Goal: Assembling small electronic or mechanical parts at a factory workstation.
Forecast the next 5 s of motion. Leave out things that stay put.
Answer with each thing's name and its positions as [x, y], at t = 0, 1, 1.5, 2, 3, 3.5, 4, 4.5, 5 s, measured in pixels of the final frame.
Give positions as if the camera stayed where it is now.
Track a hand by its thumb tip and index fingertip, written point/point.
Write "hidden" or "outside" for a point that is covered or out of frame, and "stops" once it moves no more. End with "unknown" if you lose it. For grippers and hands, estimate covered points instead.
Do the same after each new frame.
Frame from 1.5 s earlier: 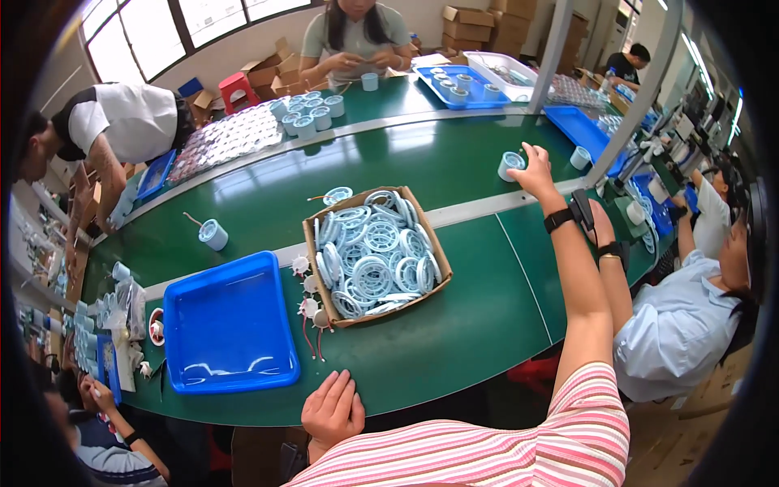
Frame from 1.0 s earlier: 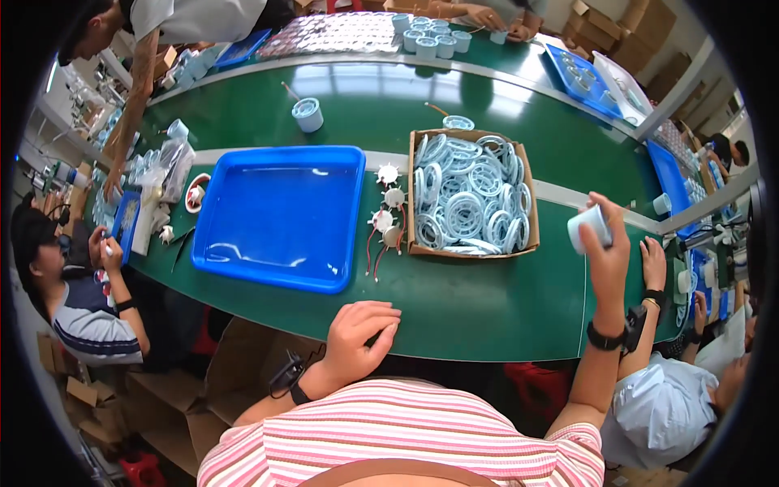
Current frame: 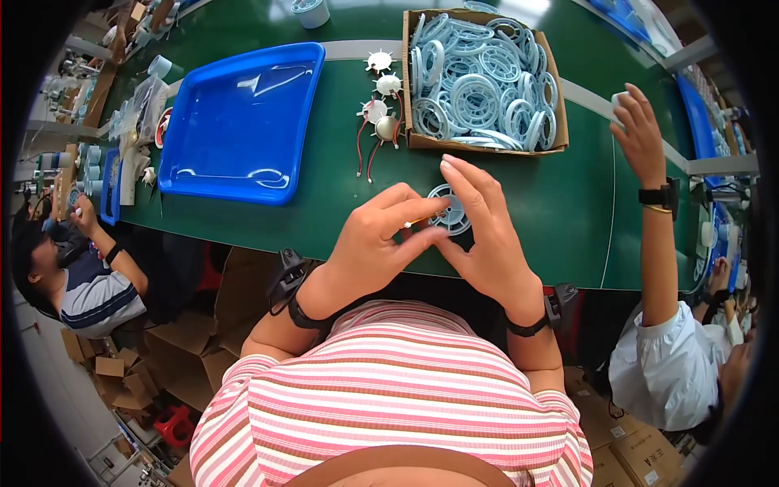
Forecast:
light blue cylindrical housing with red wire: [312, 11] [347, 28] [362, 35] [338, 93] stops
light blue cylindrical housing with yellow wire: [480, 6] [480, 6] [480, 6] [480, 6] [367, 19] [362, 32] [354, 50] [344, 78] [344, 78]
spoked metal motor with red wire: [380, 61] [380, 61] [380, 61] [380, 61] [380, 61] [387, 64] [395, 67] [362, 13] [415, 138]
left hand: [435, 240]/[444, 203] [367, 21]/outside [362, 42]/[366, 12] [471, 23]/outside [379, 20]/outside [391, 67]/[384, 45] [390, 80]/[381, 63] [368, 14]/[374, 15] [411, 149]/[420, 141]
right hand: [441, 232]/[443, 169] [435, 241]/[467, 177] [460, 247]/[483, 191] [604, 179]/[605, 194] [561, 234]/[557, 244] [558, 238]/[555, 247] [549, 239]/[548, 249] [546, 238]/[545, 246] [461, 239]/[468, 205]

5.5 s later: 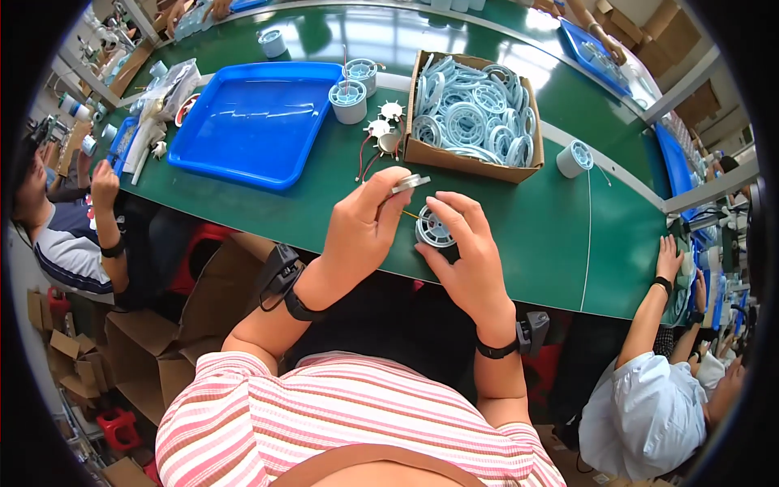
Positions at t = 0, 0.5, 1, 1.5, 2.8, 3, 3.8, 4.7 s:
light blue cylindrical housing with yellow wire: [436, 226] [443, 218] [443, 218] [443, 218] [446, 232] [445, 233] hidden [481, 240]
spoked metal motor with red wire: [410, 184] [443, 245] [458, 253] [452, 248] [449, 230] [446, 230] hidden [485, 234]
left hand: [404, 191]/[406, 171] [415, 228]/[433, 219] [432, 256]/[442, 245] [428, 239]/[439, 234] [419, 228]/[416, 226] [422, 227]/[413, 226] [438, 260]/[446, 221] [433, 259]/[444, 200]
right hand: [425, 249]/[428, 203] [437, 275]/[462, 216] [446, 276]/[465, 230] [445, 272]/[468, 228] [454, 247]/[451, 223] [454, 246]/[452, 226] [401, 168]/[398, 146] [470, 255]/[486, 215]

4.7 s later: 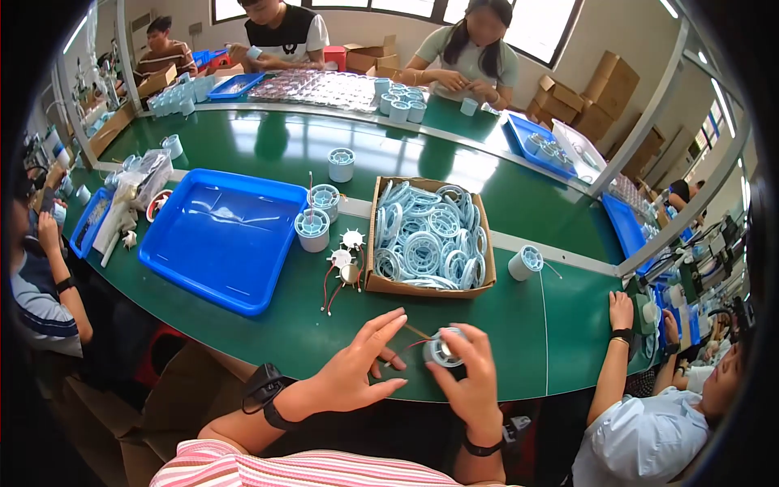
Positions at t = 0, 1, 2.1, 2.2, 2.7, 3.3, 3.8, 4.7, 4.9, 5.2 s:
light blue cylindrical housing with yellow wire: [444, 349] [583, 286] stops
light blue cylindrical housing with red wire: [313, 229] [313, 229] [400, 355] [400, 354] [410, 366] [409, 336] stops
spoked metal motor with red wire: [351, 274] [351, 274] [351, 274] [351, 274] [351, 274] [346, 280] [318, 272] [248, 249] [261, 273] [245, 284]
left hand: [401, 376]/[406, 324] [349, 306]/[348, 296] [379, 336]/[382, 329] [388, 338]/[390, 330] [359, 307]/[353, 293] [347, 307]/[347, 286] [336, 258]/[327, 233] [248, 253]/[260, 230] [274, 293]/[270, 248] [255, 304]/[252, 261]
right hand: [435, 367]/[447, 331] [461, 355]/[468, 341] [392, 381]/[420, 339] [383, 378]/[414, 331] [394, 382]/[419, 336] [420, 401]/[442, 361] [409, 435]/[397, 414] [364, 420]/[349, 405] [356, 435]/[343, 415] [372, 447]/[359, 424]

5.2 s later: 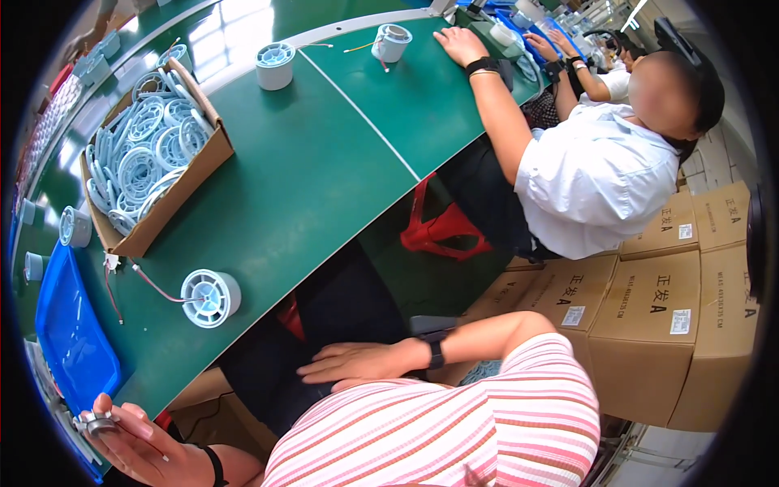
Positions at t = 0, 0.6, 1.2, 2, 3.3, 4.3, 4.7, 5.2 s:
light blue cylindrical housing with red wire: [211, 298] [211, 298] [211, 298] [211, 298] [211, 298] [211, 298] [211, 298] [234, 324]
spoked metal motor with red wire: [99, 424] [88, 429] [99, 406] [179, 380] [219, 356] [198, 367] [199, 348] [209, 344]
left hand: [118, 421]/[81, 407] [99, 449]/[80, 417] [109, 424]/[87, 403] [185, 383]/[183, 345] [215, 371]/[202, 351] [199, 370]/[188, 357] [197, 356]/[191, 343] [205, 341]/[206, 340]
right hand: [335, 387]/[307, 372] [345, 383]/[321, 368] [319, 378]/[307, 364] [234, 378]/[171, 363] [224, 378]/[198, 336] [241, 394]/[192, 363] [240, 360]/[200, 336] [240, 350]/[201, 342]

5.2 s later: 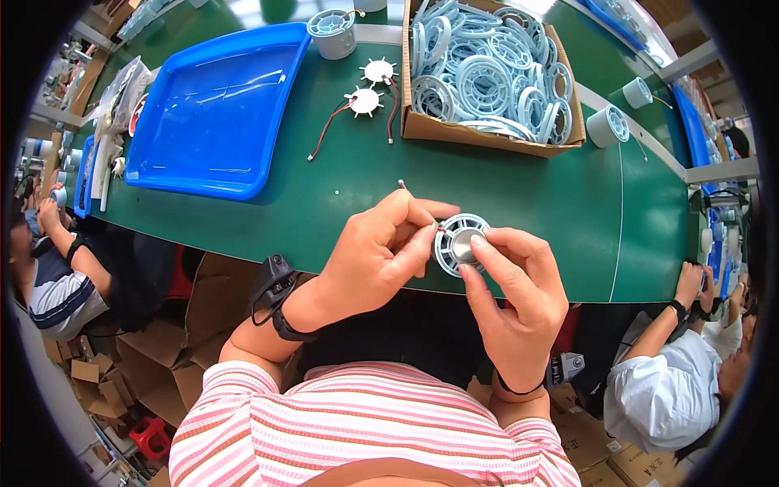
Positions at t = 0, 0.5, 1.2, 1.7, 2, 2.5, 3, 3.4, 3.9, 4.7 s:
light blue cylindrical housing with red wire: [464, 245] [464, 253] [466, 259] [462, 249] [468, 221] [459, 227] [481, 209] [472, 208] [467, 208] [593, 216]
spoked metal motor with red wire: [469, 246] [469, 254] [470, 260] [467, 248] [473, 219] [477, 213] [480, 208] [468, 205] [464, 205] hidden
left hand: [430, 232]/[430, 232] [432, 246]/[426, 243] [455, 288]/[472, 221] [449, 276]/[469, 220] [460, 249]/[473, 193] [465, 241]/[476, 197] [467, 235]/[484, 186] [461, 231]/[472, 185] [454, 233]/[467, 181] [453, 264]/[472, 215]
right hand: [469, 270]/[472, 240] [472, 275]/[473, 245] [472, 282]/[472, 258] [472, 271]/[466, 243] [483, 243]/[476, 220] [446, 155]/[448, 135] [533, 328]/[548, 328] [536, 327]/[547, 329] [499, 349]/[511, 351] [582, 218]/[600, 189]

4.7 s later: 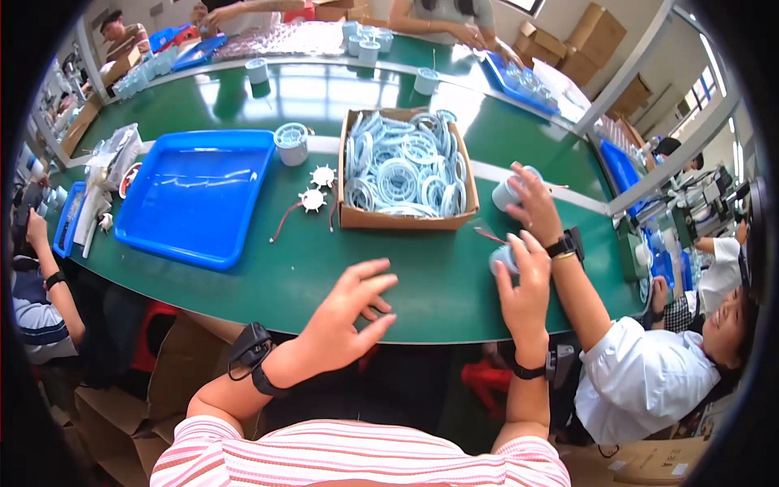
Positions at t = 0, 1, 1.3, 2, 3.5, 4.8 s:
light blue cylindrical housing with red wire: [504, 261] [564, 282] [564, 282] hidden hidden hidden
light blue cylindrical housing with yellow wire: [291, 144] [282, 149] [359, 248] [391, 301] [385, 305] [393, 301]
spoked metal motor with red wire: [313, 200] [313, 200] [313, 200] [313, 200] [418, 299] [406, 302]
left hand: [387, 321]/[394, 278] [276, 135]/[283, 122] [341, 252]/[356, 235] [342, 325]/[354, 317] [378, 284]/[386, 279] [363, 314]/[369, 309]
right hand: [498, 267]/[506, 238] [467, 309]/[465, 300] [435, 335]/[442, 312] [376, 318]/[376, 274] [385, 328]/[413, 287] [411, 320]/[401, 300]

